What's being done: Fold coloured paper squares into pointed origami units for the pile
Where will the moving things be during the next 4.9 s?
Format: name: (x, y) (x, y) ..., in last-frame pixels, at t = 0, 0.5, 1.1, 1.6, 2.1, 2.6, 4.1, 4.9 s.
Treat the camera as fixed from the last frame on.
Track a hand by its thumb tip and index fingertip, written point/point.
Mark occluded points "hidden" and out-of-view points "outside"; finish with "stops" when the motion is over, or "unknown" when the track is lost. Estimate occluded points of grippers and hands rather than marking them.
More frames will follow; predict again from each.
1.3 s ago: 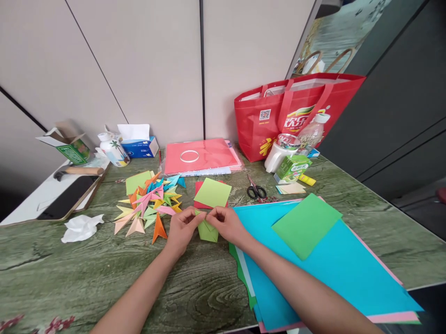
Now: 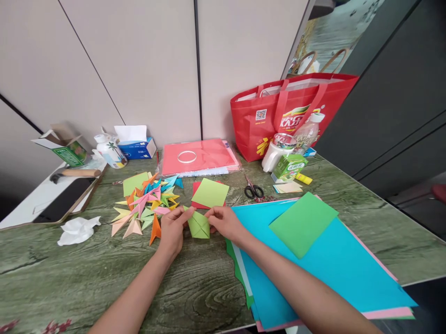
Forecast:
folded light green origami paper: (199, 225) (200, 222) (202, 222) (209, 204) (203, 214) (204, 219) (210, 224) (208, 225)
left hand: (195, 209)/(191, 217) (194, 209)/(196, 213) (192, 207)/(196, 208) (203, 213)/(201, 212) (200, 213)/(194, 199) (203, 217)/(200, 205) (206, 219)/(204, 221) (207, 218)/(203, 218)
right hand: (209, 220)/(205, 221) (199, 228)/(201, 222) (200, 228)/(202, 223) (214, 204)/(218, 196) (208, 211)/(214, 203) (206, 216)/(213, 210) (210, 222)/(212, 207) (209, 221)/(211, 207)

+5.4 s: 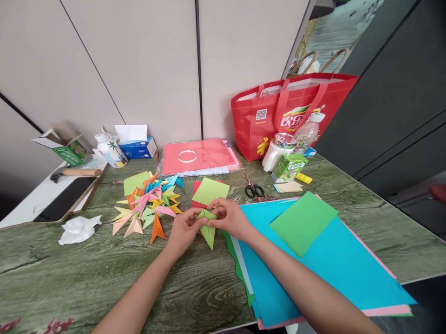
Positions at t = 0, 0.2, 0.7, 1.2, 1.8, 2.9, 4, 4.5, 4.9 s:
folded light green origami paper: (208, 227) (206, 229) (203, 225) (204, 225) (205, 222) (205, 218) (206, 206) (200, 207) (197, 210)
left hand: (210, 220)/(209, 214) (208, 219)/(209, 216) (205, 216)/(198, 202) (205, 217)/(200, 212) (203, 216)/(205, 212) (200, 214)/(203, 216) (208, 217)/(204, 212) (203, 212)/(201, 211) (202, 213)/(199, 215)
right hand: (206, 225)/(209, 211) (206, 226)/(207, 210) (208, 217)/(211, 212) stops

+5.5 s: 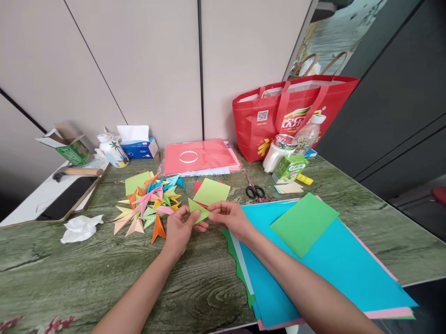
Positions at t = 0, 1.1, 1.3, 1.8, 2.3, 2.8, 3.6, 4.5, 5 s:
folded light green origami paper: (199, 212) (202, 221) (202, 222) (201, 222) (205, 220) (207, 220) (208, 216) (204, 213) (201, 210)
left hand: (203, 211)/(199, 215) (203, 219)/(202, 216) (204, 220)/(204, 217) (204, 220)/(206, 215) (209, 219)/(205, 210) (209, 218)/(206, 220) (212, 221)/(212, 215) (207, 216)/(204, 210) (204, 213)/(202, 214)
right hand: (208, 216)/(209, 211) (208, 210)/(207, 217) (207, 215)/(208, 221) (205, 218)/(208, 224) (207, 213)/(208, 221) (209, 212)/(209, 219) (208, 211)/(212, 218) (208, 210)/(210, 218) (207, 211)/(211, 213)

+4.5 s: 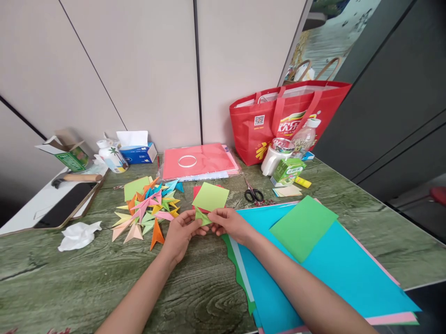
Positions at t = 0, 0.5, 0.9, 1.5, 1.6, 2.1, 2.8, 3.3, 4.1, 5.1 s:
folded light green origami paper: (203, 218) (200, 215) (206, 218) (207, 215) (207, 215) (208, 218) (212, 218) (212, 215) (209, 220) (210, 216)
left hand: (205, 221)/(203, 215) (203, 217)/(201, 219) (209, 221)/(206, 223) (210, 222)/(208, 221) (211, 222)/(206, 221) (209, 221)/(204, 220) (208, 225)/(212, 219) (211, 227)/(214, 219) (206, 223)/(208, 229) (209, 221)/(207, 228)
right hand: (207, 214)/(209, 223) (206, 215)/(210, 217) (209, 216)/(204, 217) (209, 217)/(215, 213) (209, 216)/(215, 210) (206, 217)/(210, 220) stops

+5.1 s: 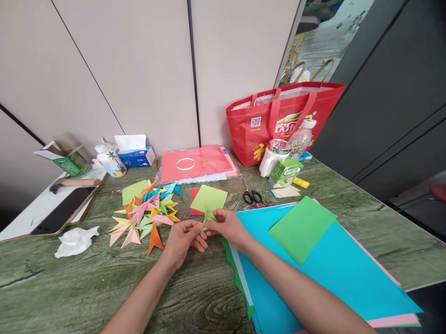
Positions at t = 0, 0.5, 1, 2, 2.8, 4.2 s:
left hand: (207, 224)/(205, 231) (204, 222)/(204, 228) (209, 227)/(203, 232) (203, 219)/(201, 222) stops

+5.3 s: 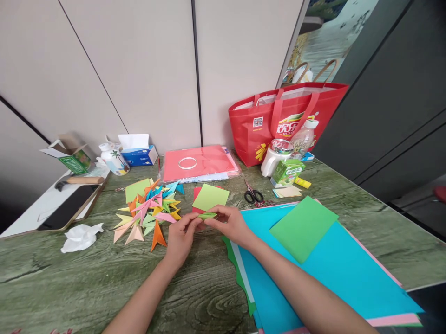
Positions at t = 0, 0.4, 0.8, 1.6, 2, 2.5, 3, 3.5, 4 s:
folded light green origami paper: (207, 216) (208, 216) (209, 217) (213, 222) (219, 221) (207, 218) (207, 219) (206, 215) (205, 212)
left hand: (201, 219)/(203, 218) (201, 219)/(203, 218) (202, 221)/(202, 218) (210, 228)/(204, 221) (212, 227)/(207, 211) (205, 221)/(197, 203) (207, 221)/(210, 219) (205, 221)/(208, 220) (202, 218)/(203, 224)
right hand: (205, 222)/(204, 217) (207, 220)/(205, 220) (205, 223)/(204, 219) (205, 226)/(206, 226) (206, 225)/(209, 227) (211, 212)/(212, 215) (209, 218)/(211, 221) (213, 212)/(212, 213) (217, 206)/(213, 204)

